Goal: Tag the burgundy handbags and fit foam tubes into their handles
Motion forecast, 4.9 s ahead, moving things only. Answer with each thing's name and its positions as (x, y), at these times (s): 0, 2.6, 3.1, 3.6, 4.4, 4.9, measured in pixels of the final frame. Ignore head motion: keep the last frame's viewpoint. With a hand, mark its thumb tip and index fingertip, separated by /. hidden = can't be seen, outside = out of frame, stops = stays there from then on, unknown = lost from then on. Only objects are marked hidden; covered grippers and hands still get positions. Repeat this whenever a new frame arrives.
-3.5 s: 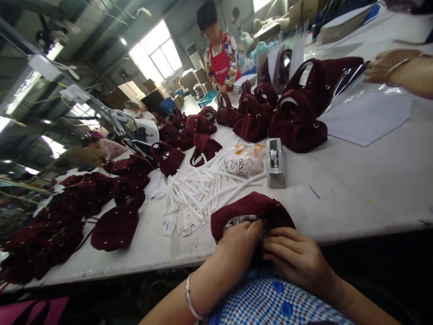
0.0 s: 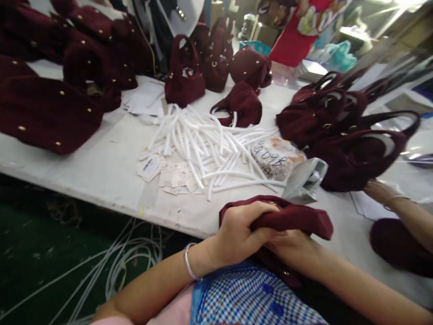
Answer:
burgundy handbag: (274, 230) (262, 244) (262, 244) (262, 244) (262, 244) (259, 240)
paper barcode tag with string: hidden hidden hidden (192, 160) outside outside
left hand: (283, 230)/(284, 213) (175, 180)/(176, 174) (178, 165)/(181, 165) (174, 150)/(176, 150) outside/(276, 324) (230, 261)/(230, 245)

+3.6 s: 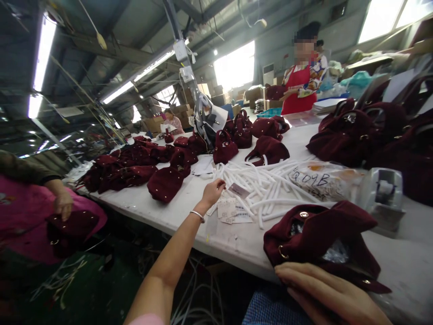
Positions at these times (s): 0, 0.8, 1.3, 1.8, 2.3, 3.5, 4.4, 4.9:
paper barcode tag with string: (238, 190) outside (338, 320) (318, 307) (305, 298) (304, 294) (309, 294) (310, 292)
left hand: (225, 185)/(226, 186) (298, 244)/(301, 239) (289, 263)/(284, 247) (288, 260)/(283, 248) (286, 282)/(286, 282) (307, 284)/(304, 277) (309, 290)/(303, 274) (304, 304)/(318, 289)
right hand: (300, 289)/(279, 274) (312, 249)/(298, 230) (322, 274)/(312, 267) (310, 271)/(301, 265) (323, 301)/(306, 270) (318, 295)/(314, 285) (317, 296)/(315, 280) (318, 294)/(316, 279)

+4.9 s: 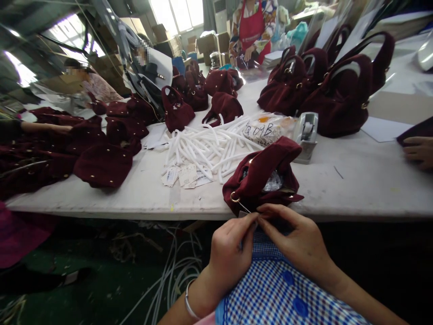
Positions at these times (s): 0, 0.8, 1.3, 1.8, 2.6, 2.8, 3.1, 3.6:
burgundy handbag: (260, 182) (262, 184) (257, 190) (256, 191) (255, 191) stops
paper barcode tag with string: (256, 219) (277, 191) (254, 177) hidden hidden hidden (258, 185) (258, 185)
left hand: (251, 230)/(260, 216) (247, 197)/(249, 190) (246, 183)/(248, 176) (244, 174)/(254, 178) (250, 182)/(253, 188) (247, 182)/(251, 187) (251, 188)/(258, 179) (252, 188)/(262, 177)
right hand: (261, 219)/(259, 210) (304, 194)/(288, 186) (269, 177)/(257, 176) (256, 182)/(249, 185) (264, 197)/(249, 183) (265, 201)/(248, 184) (294, 192)/(282, 184) (288, 190)/(280, 185)

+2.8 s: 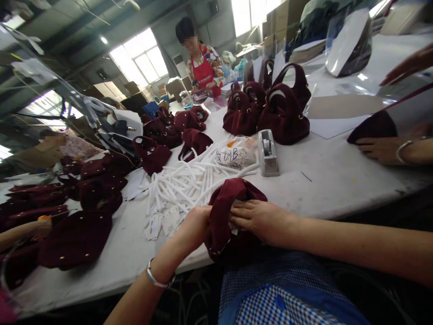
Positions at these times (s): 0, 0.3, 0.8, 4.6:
burgundy handbag: (235, 221) (235, 221) (237, 224) (229, 229)
left hand: (220, 220)/(227, 224) (229, 224)/(233, 210) (229, 222)/(236, 207) (221, 219)/(222, 215)
right hand: (245, 234)/(223, 220) (261, 223)/(248, 216) (255, 221)/(248, 217) (231, 222)/(234, 214)

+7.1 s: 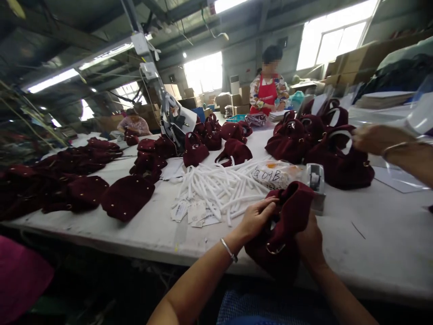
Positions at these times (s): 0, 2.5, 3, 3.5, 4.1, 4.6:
burgundy handbag: (281, 233) (324, 249) (333, 261) (310, 258) (283, 246) (276, 245)
white foam tube: hidden (343, 243) (346, 246) (311, 258) (310, 249) (301, 194)
left hand: (274, 205)/(279, 201) (286, 195)/(292, 190) (286, 203)/(293, 195) (306, 205)/(298, 218) (294, 220)/(300, 220) (291, 249)/(288, 230)
right hand: (294, 215)/(297, 203) (313, 222)/(317, 206) (290, 200)/(296, 195) (306, 214)/(301, 201) (316, 219)/(306, 214) (301, 203)/(298, 195)

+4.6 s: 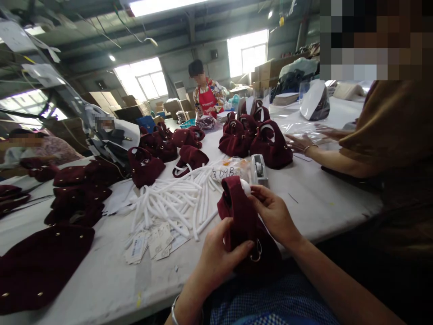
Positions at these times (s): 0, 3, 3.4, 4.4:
burgundy handbag: (247, 233) (276, 149) stops
burgundy handbag: (191, 160) (193, 152) (196, 138) (212, 227)
right hand: (247, 198)/(245, 190) (198, 141)/(202, 145) (206, 131)/(209, 139) (228, 230)/(230, 238)

